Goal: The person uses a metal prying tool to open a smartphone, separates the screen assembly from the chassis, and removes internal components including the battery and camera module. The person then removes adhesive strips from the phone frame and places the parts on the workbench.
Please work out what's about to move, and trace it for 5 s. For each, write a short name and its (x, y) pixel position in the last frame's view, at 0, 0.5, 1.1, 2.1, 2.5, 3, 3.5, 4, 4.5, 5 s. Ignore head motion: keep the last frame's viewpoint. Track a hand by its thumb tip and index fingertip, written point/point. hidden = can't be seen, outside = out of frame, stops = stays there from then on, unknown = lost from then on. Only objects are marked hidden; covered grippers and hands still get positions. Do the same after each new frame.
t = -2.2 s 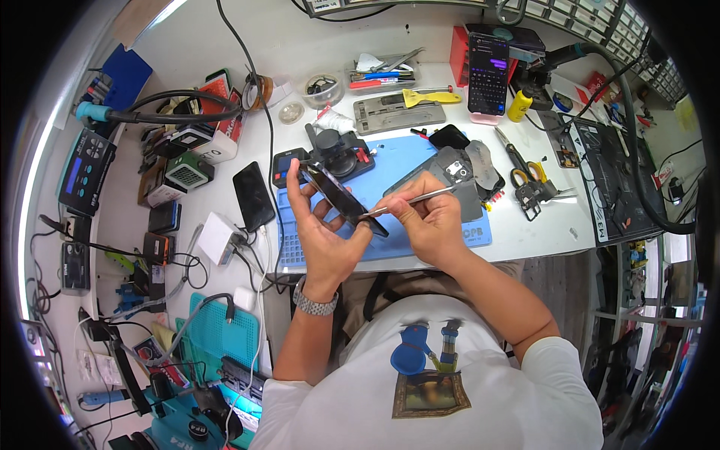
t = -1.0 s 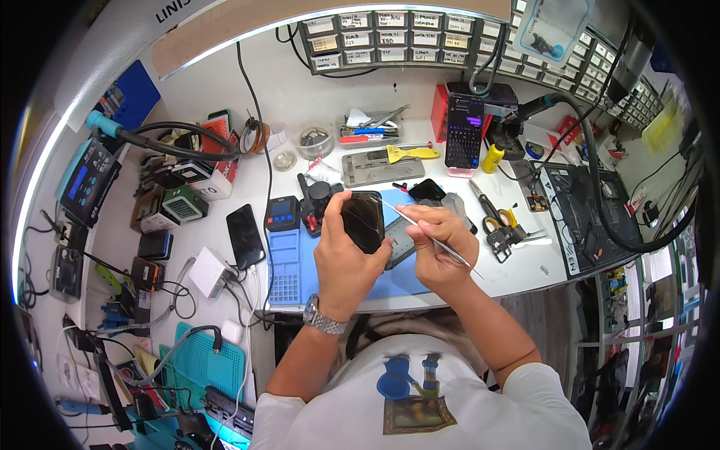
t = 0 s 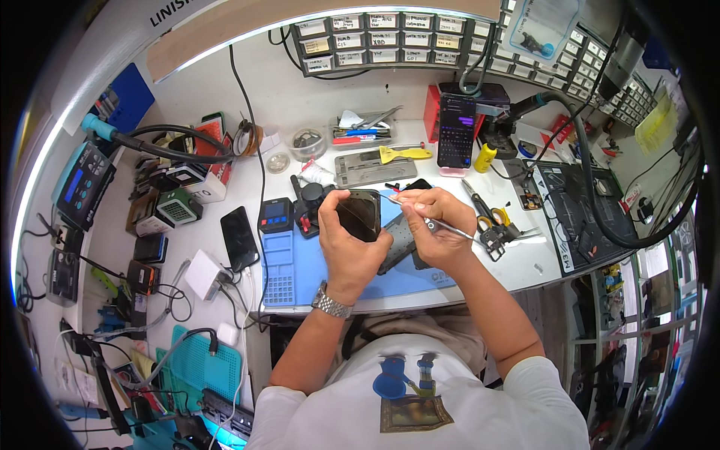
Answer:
smartphone chassis: (359, 214) (360, 216) (360, 218) (358, 226) (357, 226) (358, 228) (358, 230) (357, 231) (354, 231) (339, 234)
copper-backed phone screen: (359, 216) (360, 218) (359, 221) (357, 229) (356, 229) (358, 232) (356, 234) (355, 237) (352, 238) (345, 239)
metal prying tool: (432, 220) (440, 199) (444, 203) (439, 194) (432, 192) (437, 190) (434, 190) (435, 207) (418, 209) (352, 254)
left hand: (381, 230)/(346, 192) (381, 231)/(347, 194) (382, 234)/(349, 197) (383, 238)/(350, 201) (380, 240)/(343, 200) (382, 243)/(346, 206) (381, 244)/(346, 206) (381, 248)/(344, 207) (377, 246)/(343, 210) (371, 240)/(341, 220)
right hand: (403, 211)/(417, 210) (414, 197)/(427, 200) (407, 197)/(424, 204) (402, 196)/(414, 199) (386, 201)/(404, 202) (397, 199)/(418, 198) (395, 199)/(419, 197) (389, 217)/(414, 215) (385, 218)/(402, 215) (371, 248)/(362, 227)

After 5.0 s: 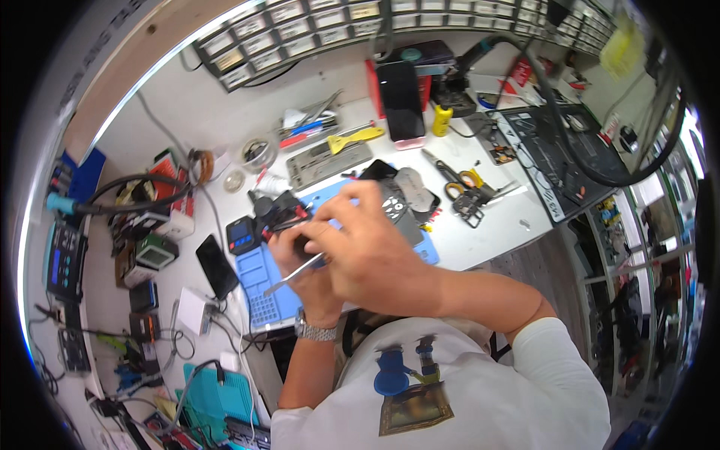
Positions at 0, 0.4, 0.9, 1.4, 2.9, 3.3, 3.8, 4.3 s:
smartphone chassis: (302, 241) (270, 262) (287, 255) (288, 246) (293, 253) stops
copper-backed phone screen: (304, 247) (276, 268) (298, 272) (300, 273) (319, 277) (330, 281) (344, 286) (355, 293)
metal prying tool: (308, 264) (297, 272) (317, 276) (321, 276) (357, 299) (378, 288) (397, 298) (407, 311)
left hand: (337, 238)/(298, 227) (329, 263)/(248, 249) (267, 272)/(284, 227) (263, 254)/(302, 220) (272, 256)/(294, 216) (269, 256)/(299, 216) stops
right hand: (327, 254)/(310, 235) (297, 264)/(299, 255) (314, 255)/(305, 254) (310, 256)/(294, 257) (349, 286)/(338, 286) (367, 298)/(354, 297) (378, 313)/(373, 305) (396, 316)/(389, 313)

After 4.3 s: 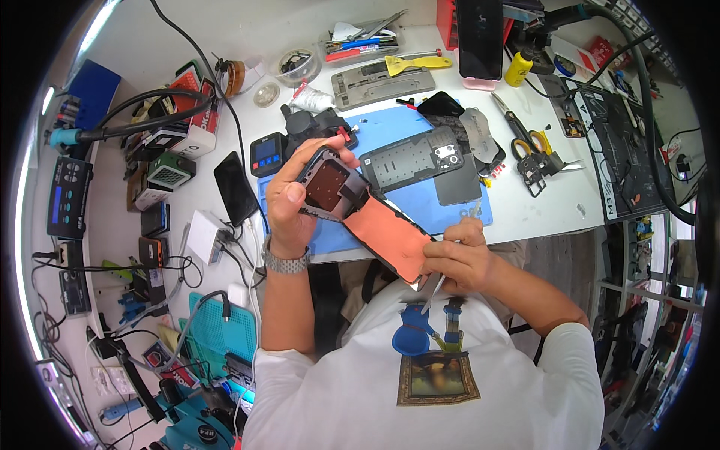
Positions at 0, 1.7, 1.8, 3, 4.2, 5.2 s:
smartphone chassis: (332, 186) (422, 233) (421, 234) (419, 226) stops
copper-backed phone screen: (390, 237) (461, 245) (459, 247) (459, 240) stops
metal prying tool: (444, 270) (482, 264) (481, 262) (479, 254) stops
left hand: (294, 186)/(339, 141) (411, 225)/(423, 218) (410, 226)/(422, 220) (410, 220)/(415, 209) (422, 219)/(429, 215) (413, 220)/(423, 211)
right hand: (430, 272)/(425, 268) (474, 251)/(466, 254) (472, 252)/(465, 256) (479, 245)/(466, 248) stops

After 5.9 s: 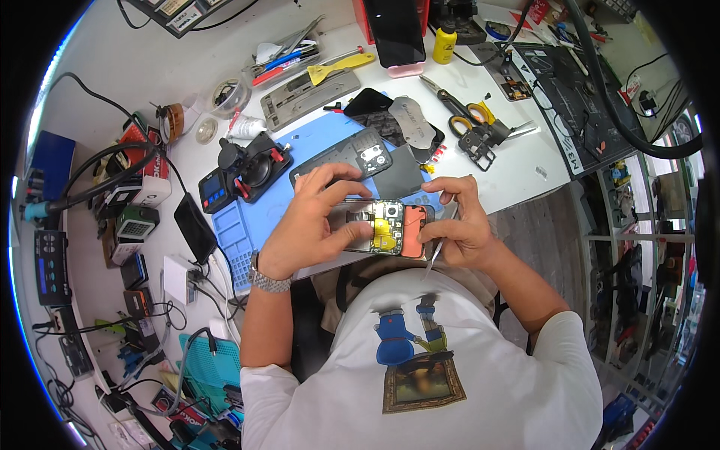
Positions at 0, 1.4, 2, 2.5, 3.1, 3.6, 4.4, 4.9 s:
smartphone chassis: (366, 226) (346, 202) (359, 193) (381, 194) (370, 199) (365, 204) (369, 183) (368, 200)
copper-backed phone screen: (413, 231) (406, 187) (419, 163) (432, 165) (434, 161) (436, 157) (417, 155) (405, 156)
metal prying tool: (440, 242) (457, 190) (464, 189) (467, 180) (386, 209) (374, 218) (355, 254) (392, 198)
left hand: (360, 234)/(369, 195) (361, 232)/(339, 164) (381, 220)/(337, 141) (390, 220)/(338, 134) (395, 219)/(323, 136) (394, 224)/(317, 145) (385, 215)/(304, 157) (395, 218)/(319, 158)
right hand: (442, 233)/(423, 238) (429, 188)/(440, 181) (432, 195)/(441, 149) (439, 188)/(450, 140) (386, 193)/(381, 187) (372, 188)/(370, 182) (363, 235)/(351, 217) (390, 191)/(376, 176)

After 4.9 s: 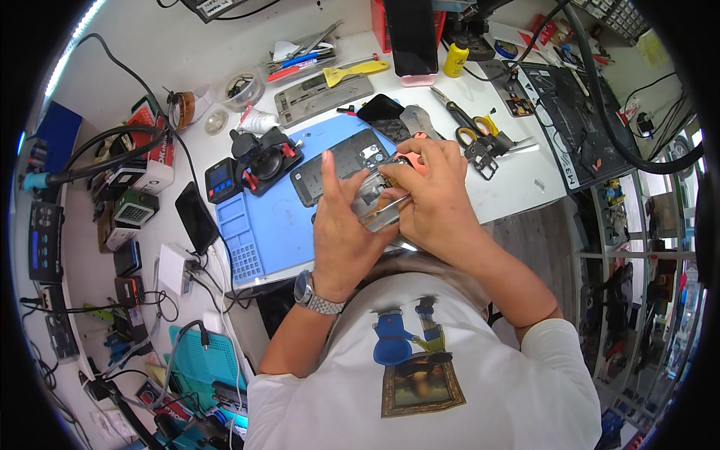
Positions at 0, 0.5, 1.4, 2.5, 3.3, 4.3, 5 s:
smartphone chassis: (376, 200) (372, 199) (378, 192) (382, 194) (319, 183) (252, 210) (255, 200)
copper-backed phone screen: (414, 161) (422, 153) (420, 154) (411, 152) (370, 187) (368, 218) (388, 219)
metal prying tool: (399, 200) (407, 197) (426, 196) (452, 200) (428, 203) (426, 214) (439, 218)
left hand: (399, 220)/(333, 155) (385, 216)/(360, 171) (378, 215)/(362, 214) (396, 223)/(358, 220) (351, 233)/(273, 166) (202, 224)/(234, 171) (205, 215)/(240, 161)
right hand: (397, 193)/(386, 177) (380, 210)/(376, 206) (394, 203)/(389, 187) (432, 190)/(429, 170) (394, 224)/(391, 202) (397, 241)/(393, 211) (405, 250)/(413, 208)

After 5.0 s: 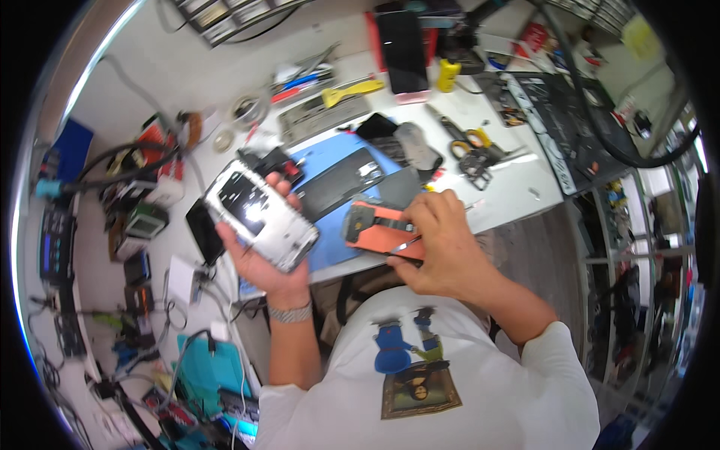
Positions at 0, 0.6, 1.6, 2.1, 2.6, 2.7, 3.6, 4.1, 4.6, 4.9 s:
smartphone chassis: (261, 215) (283, 202) (353, 179) (341, 190) (333, 190) (335, 191) (307, 189) (313, 189) stops
copper-backed phone screen: (384, 231) (603, 161) stops
metal prying tool: (433, 228) (613, 171) (438, 241) (421, 234) (416, 228) (410, 231) (419, 263) (360, 244) (356, 255) hidden
left hand: (214, 228)/(246, 178) (232, 205)/(281, 160) (299, 168)/(350, 133) (290, 179)/(336, 142) (283, 182)/(330, 147) (287, 180)/(336, 149) (250, 194)/(297, 149) (255, 191)/(311, 149) (260, 190)/(321, 154) (264, 192)/(317, 155)
right hand: (402, 260)/(408, 220) (591, 164)/(607, 178) (412, 235)/(400, 218) (406, 233)/(396, 232) (393, 239)/(386, 235) (390, 244)/(382, 240) (381, 277)/(384, 261) (385, 255)/(369, 245) (376, 257)/(362, 252) (367, 261)/(351, 252)

